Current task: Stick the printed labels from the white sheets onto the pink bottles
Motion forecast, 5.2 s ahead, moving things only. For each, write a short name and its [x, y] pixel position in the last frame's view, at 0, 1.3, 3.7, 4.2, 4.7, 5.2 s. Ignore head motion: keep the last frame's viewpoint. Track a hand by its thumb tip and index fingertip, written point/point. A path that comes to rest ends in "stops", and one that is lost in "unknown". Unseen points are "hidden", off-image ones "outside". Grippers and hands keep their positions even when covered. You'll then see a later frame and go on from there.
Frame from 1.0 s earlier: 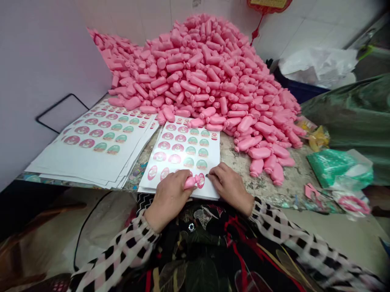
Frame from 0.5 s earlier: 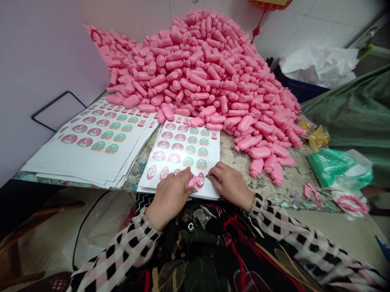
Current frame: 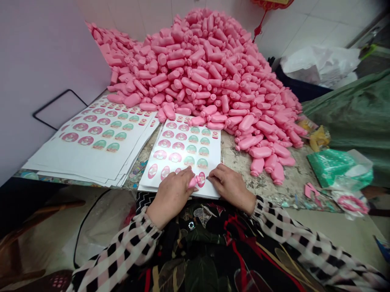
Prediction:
pink plastic bottle: [192, 182] [201, 198] hidden hidden [199, 197] [186, 174]
pink oval label: [200, 179] [201, 180] [207, 183] [207, 178] [208, 177] [205, 163]
left hand: [194, 187]/[194, 180] [198, 202]/[208, 186] unknown
right hand: [211, 177]/[210, 179] [206, 177]/[209, 182] [213, 181]/[219, 184] [214, 177]/[219, 180] [213, 176]/[219, 180] [212, 160]/[217, 164]

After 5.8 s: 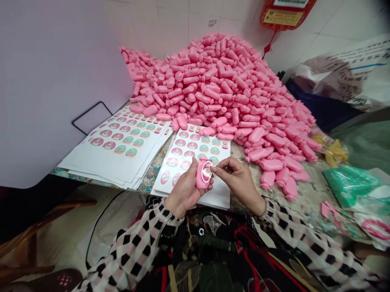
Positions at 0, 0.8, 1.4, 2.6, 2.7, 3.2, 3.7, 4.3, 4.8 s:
pink plastic bottle: [203, 174] [204, 176] [206, 188] [200, 195] [192, 194] stops
pink oval label: [207, 171] [205, 175] [208, 188] hidden hidden hidden hidden hidden hidden
small thin metal pick: hidden hidden hidden hidden [215, 175] [206, 179] [207, 181] stops
left hand: [196, 157]/[209, 163] [205, 165]/[211, 163] [217, 204]/[214, 183] [206, 183]/[210, 181] [200, 185]/[202, 180] [193, 193]/[191, 180] stops
right hand: [214, 168]/[218, 171] [212, 172]/[215, 175] [210, 175]/[216, 176] [207, 185]/[206, 176] [216, 182]/[212, 177] [208, 180]/[209, 181] [209, 182]/[208, 184] [208, 182]/[208, 184] [208, 185]/[207, 187]

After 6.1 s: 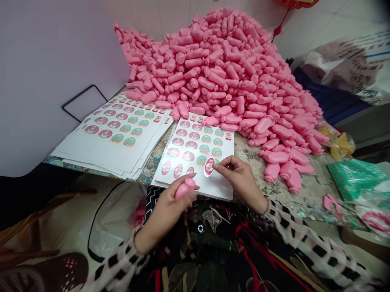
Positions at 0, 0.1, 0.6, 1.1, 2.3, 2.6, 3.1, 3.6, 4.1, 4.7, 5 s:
pink plastic bottle: [185, 189] [186, 185] [193, 179] [193, 181] hidden hidden hidden hidden hidden hidden hidden
pink plastic bottle: [276, 157] [276, 157] [276, 157] [276, 157] [273, 154] [255, 156] [176, 200] [183, 186] [182, 186] [190, 200] [190, 199]
pink oval label: [209, 166] [206, 167] [195, 179] [195, 184] hidden hidden hidden hidden hidden hidden hidden
small thin metal pick: hidden hidden hidden hidden hidden hidden [205, 171] [197, 169] [197, 172] hidden hidden
left hand: [195, 188]/[196, 174] [181, 170]/[196, 170] [187, 162]/[203, 164] [200, 172]/[202, 166] [149, 208]/[148, 202] [175, 189]/[182, 186] [186, 195]/[185, 181] [186, 187]/[186, 178] [187, 187]/[183, 171] [192, 202]/[197, 181] [190, 201]/[198, 181]
right hand: [215, 165]/[220, 169] [212, 167]/[217, 169] [201, 178]/[208, 179] [202, 180]/[206, 181] [281, 161]/[275, 155] [257, 164]/[251, 153] [208, 173]/[202, 170] [200, 170]/[201, 171] [199, 174]/[198, 175] [195, 173]/[199, 175] [194, 171]/[198, 173]

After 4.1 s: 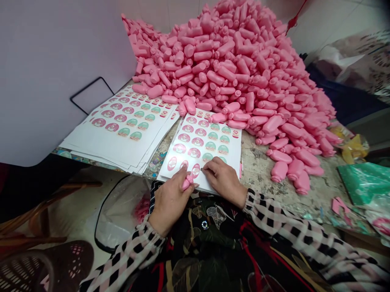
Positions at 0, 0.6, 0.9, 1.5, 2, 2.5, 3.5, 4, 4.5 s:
pink plastic bottle: [187, 182] [195, 197] [195, 197] [176, 197] [197, 186] [198, 187] [161, 201] hidden hidden
pink oval label: [196, 170] [195, 170] [195, 170] [209, 166] [199, 180] [198, 181] hidden hidden hidden
small thin metal pick: [202, 169] hidden hidden hidden hidden hidden [221, 171] hidden hidden
left hand: [193, 184]/[188, 167] [197, 198]/[203, 178] [195, 197]/[203, 178] [181, 180]/[181, 171] [191, 165]/[200, 161] [192, 164]/[202, 162] [170, 190]/[168, 187] unknown
right hand: [205, 170]/[204, 172] [200, 170]/[204, 172] [200, 167]/[204, 170] [213, 167]/[220, 169] [206, 179]/[211, 180] [204, 180]/[209, 181] [216, 173]/[221, 173] [269, 127]/[275, 124] [262, 126]/[275, 116]

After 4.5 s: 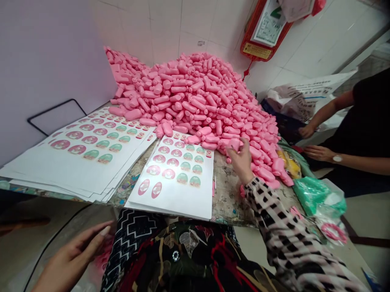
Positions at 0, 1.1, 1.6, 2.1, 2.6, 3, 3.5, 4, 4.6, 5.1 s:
pink plastic bottle: [233, 146] [120, 218] [150, 219] [152, 220] [152, 220] [152, 219] [124, 226] [143, 212] [142, 217] [132, 221]
pink oval label: [157, 190] [157, 190] [157, 190] [157, 190] [156, 191] [153, 192] [157, 192] [150, 208] [152, 210] [135, 227]
small thin metal pick: hidden [165, 186] [165, 188] [164, 190] hidden hidden hidden hidden hidden [178, 187]
left hand: [112, 231]/[117, 224] [145, 215]/[141, 210] [154, 221]/[163, 199] [156, 220]/[165, 200] [156, 219]/[165, 195] [157, 217]/[166, 195] [129, 206]/[144, 193] [138, 186]/[162, 185] [161, 211]/[164, 190] [149, 211]/[147, 203]
right hand: [227, 149]/[236, 140] [167, 187]/[168, 187] [167, 188]/[169, 189] [166, 191]/[167, 193] [162, 189]/[167, 191] [160, 186]/[165, 189] [164, 191]/[171, 191] [157, 205]/[164, 205] [162, 206]/[166, 207] [172, 193]/[177, 187]

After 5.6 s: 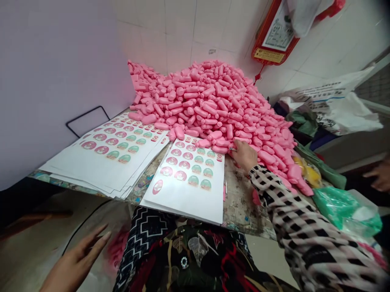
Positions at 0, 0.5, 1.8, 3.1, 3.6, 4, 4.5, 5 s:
pink plastic bottle: hidden [193, 184] [151, 214] [163, 217] [164, 217] [153, 228] [161, 209] [163, 208]
pink oval label: [158, 187] [158, 187] [158, 187] [157, 188] [156, 188] [170, 183] [163, 207] [164, 209]
small thin metal pick: [191, 196] [193, 204] [169, 184] hidden hidden hidden hidden hidden
left hand: [113, 235]/[112, 227] [165, 201]/[175, 194] [157, 214]/[157, 196] [163, 216]/[167, 194] [163, 218]/[167, 194] [159, 224]/[157, 200] [155, 187]/[173, 195] [156, 186]/[173, 192]
right hand: [234, 150]/[234, 144] [197, 197]/[191, 189] [171, 184]/[170, 184] [164, 186]/[167, 189] [160, 183]/[165, 185] [174, 179]/[181, 182] [169, 202]/[179, 202] [168, 207]/[179, 205]

